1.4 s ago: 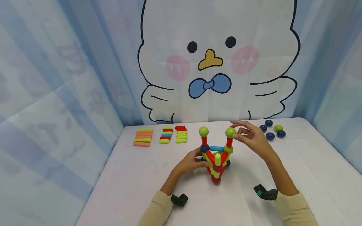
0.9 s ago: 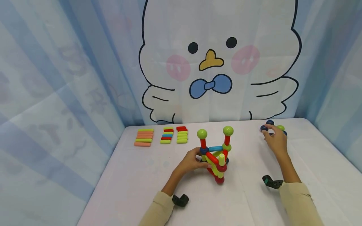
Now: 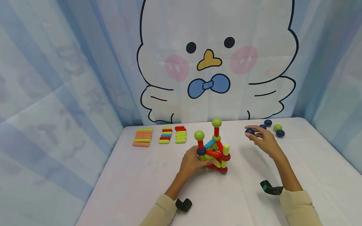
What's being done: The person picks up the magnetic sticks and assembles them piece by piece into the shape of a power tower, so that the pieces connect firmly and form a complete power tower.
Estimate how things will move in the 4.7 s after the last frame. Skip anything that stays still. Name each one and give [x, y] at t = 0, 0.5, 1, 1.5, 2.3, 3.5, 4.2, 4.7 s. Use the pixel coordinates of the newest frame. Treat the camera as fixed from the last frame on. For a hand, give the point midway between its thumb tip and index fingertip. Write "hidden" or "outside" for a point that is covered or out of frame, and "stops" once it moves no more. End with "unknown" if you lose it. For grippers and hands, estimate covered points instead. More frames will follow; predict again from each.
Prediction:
green magnetic ball: [217, 122] [214, 121] [213, 121] [213, 121] [213, 121] [208, 124] stops
dark blue magnetic ball: [250, 132] [232, 136] [228, 139] stops
long orange magnetic stick: [141, 144] [141, 144] [141, 144] [141, 144] [142, 149] [203, 135] [205, 137] [206, 137]
left hand: [209, 155] [209, 154] [208, 154] [180, 146] [145, 148] [202, 137] [196, 140] [150, 142]
right hand: [246, 130] [231, 136] [227, 139] [234, 129] [214, 133] [209, 134] [214, 134] [226, 149]

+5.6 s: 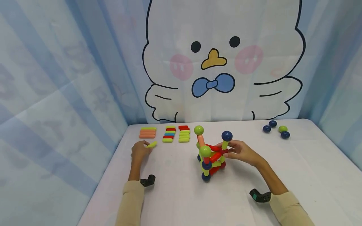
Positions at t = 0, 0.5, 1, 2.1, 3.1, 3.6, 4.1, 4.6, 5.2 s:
magnetic stick and ball tower: [211, 158] [204, 158] [204, 158] [204, 158] [204, 157] [205, 161] [205, 164] [205, 160] [205, 160]
green magnetic ball: [199, 130] [190, 137] [190, 139] [190, 139] [190, 139] [193, 152] [207, 158] [215, 151] [215, 152]
dark blue magnetic ball: [227, 136] [216, 130] [213, 128] [213, 128] [213, 128] [198, 131] [191, 138] stops
long orange magnetic stick: [201, 142] [201, 152] [202, 152] [202, 152] [202, 152] [207, 157] [214, 155] hidden hidden
long lime magnetic stick: [150, 146] [182, 130] [194, 131] [203, 139] [203, 139] [197, 143] [197, 154] [201, 153] [201, 153]
long orange magnetic stick: [147, 136] [147, 136] [147, 136] [147, 136] [147, 136] [148, 142] [173, 138] [192, 131] [203, 139]
left hand: [153, 146] [185, 133] [195, 136] [200, 139] [150, 138] [149, 142] [175, 135] [192, 135] [202, 139]
right hand: [222, 150] [215, 144] [214, 139] [213, 139] [213, 150] [212, 152] [215, 150] [217, 143] [215, 140]

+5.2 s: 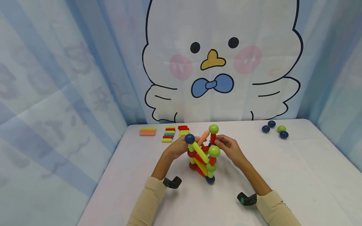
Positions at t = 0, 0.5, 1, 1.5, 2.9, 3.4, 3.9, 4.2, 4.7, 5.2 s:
magnetic stick and ball tower: [204, 159] [204, 160] [206, 160] [211, 161] [212, 161] [211, 160] [212, 161] [212, 160] [214, 156] [212, 151]
green magnetic ball: [214, 151] [214, 151] [214, 155] [213, 155] [213, 155] [213, 155] [213, 155] [212, 156] [206, 150] [203, 144]
dark blue magnetic ball: [189, 139] [189, 139] [193, 138] [198, 135] hidden [200, 136] [200, 136] [200, 134] [203, 129] [204, 124]
long orange magnetic stick: hidden hidden hidden [221, 153] [221, 153] [221, 153] [221, 153] [221, 154] [217, 152] [215, 148]
long lime magnetic stick: [201, 153] [201, 153] [202, 153] [204, 152] [205, 153] [205, 153] [205, 153] [204, 151] [204, 141] [204, 135]
long orange magnetic stick: [203, 139] [202, 139] [208, 140] [213, 142] [214, 142] [214, 142] [214, 142] [214, 142] [215, 140] [215, 136]
short lime magnetic stick: [167, 140] [167, 140] [169, 140] [168, 143] [214, 132] [212, 135] [212, 135] [213, 135] [215, 132] [215, 129]
short lime magnetic stick: [183, 140] [183, 140] [183, 140] [183, 140] [183, 140] [183, 140] [183, 140] [183, 140] [185, 138] [196, 131]
left hand: [201, 139] [199, 139] [173, 139] [170, 144] [212, 132] [212, 134] [189, 128] [183, 139] [187, 140] [198, 131]
right hand: [215, 140] [213, 142] [217, 146] [223, 148] [227, 134] [226, 135] [220, 150] [220, 151] [220, 151] [219, 147]

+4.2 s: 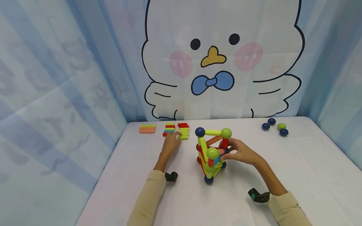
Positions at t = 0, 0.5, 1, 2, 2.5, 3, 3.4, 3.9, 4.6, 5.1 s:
magnetic stick and ball tower: [212, 158] [213, 153] [212, 148] stops
green magnetic ball: [212, 153] [206, 147] [203, 141] [201, 139] [201, 139] [201, 139] [198, 137] stops
dark blue magnetic ball: [200, 132] [203, 126] [204, 121] [205, 121] [205, 121] [205, 121] [207, 120] stops
long orange magnetic stick: [221, 151] [217, 149] [215, 145] [214, 144] [214, 144] [214, 144] [212, 144] stops
long lime magnetic stick: [204, 149] [204, 139] [204, 133] hidden hidden hidden hidden hidden hidden hidden
short lime magnetic stick: [184, 137] [185, 136] [196, 128] [203, 131] [203, 129] stops
short lime magnetic stick: [184, 134] [184, 134] [184, 134] [184, 134] [184, 134] [184, 134] [184, 139] [195, 123] [211, 133] [211, 136]
left hand: [182, 137] [187, 137] [198, 128] [206, 131] [195, 126] [184, 135] [186, 139] [197, 124] [210, 133] [210, 135]
right hand: [220, 149] [220, 148] [219, 144] [219, 145] [219, 146] [220, 146] [220, 148] [220, 148] [228, 135] [224, 137]

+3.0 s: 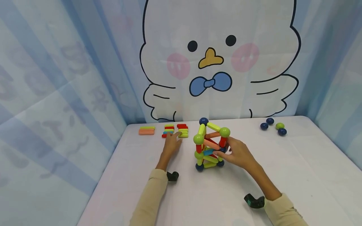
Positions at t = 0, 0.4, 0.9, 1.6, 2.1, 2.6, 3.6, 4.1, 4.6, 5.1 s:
short lime magnetic stick: [183, 136] [183, 140] [193, 125] [209, 134] [209, 137] stops
short red magnetic stick: [164, 136] [164, 136] [164, 136] [164, 136] [164, 136] [172, 132] [185, 125] [206, 112] stops
left hand: [183, 136] [185, 140] [195, 125] [208, 134] [208, 136] [181, 131] [186, 125] [207, 112] [202, 110] [185, 131]
right hand: [218, 147] [218, 149] [219, 148] [226, 135] [222, 138] [220, 144] [216, 146] stops

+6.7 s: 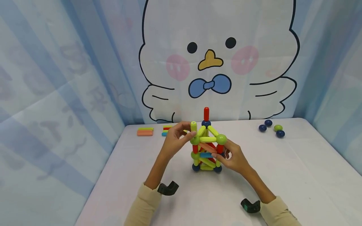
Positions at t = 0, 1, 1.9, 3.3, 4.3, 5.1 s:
short lime magnetic stick: hidden hidden [184, 135] [214, 137] [217, 141] [217, 141]
left hand: [196, 129] [186, 127] [186, 135] [217, 138] [187, 124] [198, 139]
right hand: [216, 149] [214, 150] [214, 151] [212, 157] [258, 130] [279, 132]

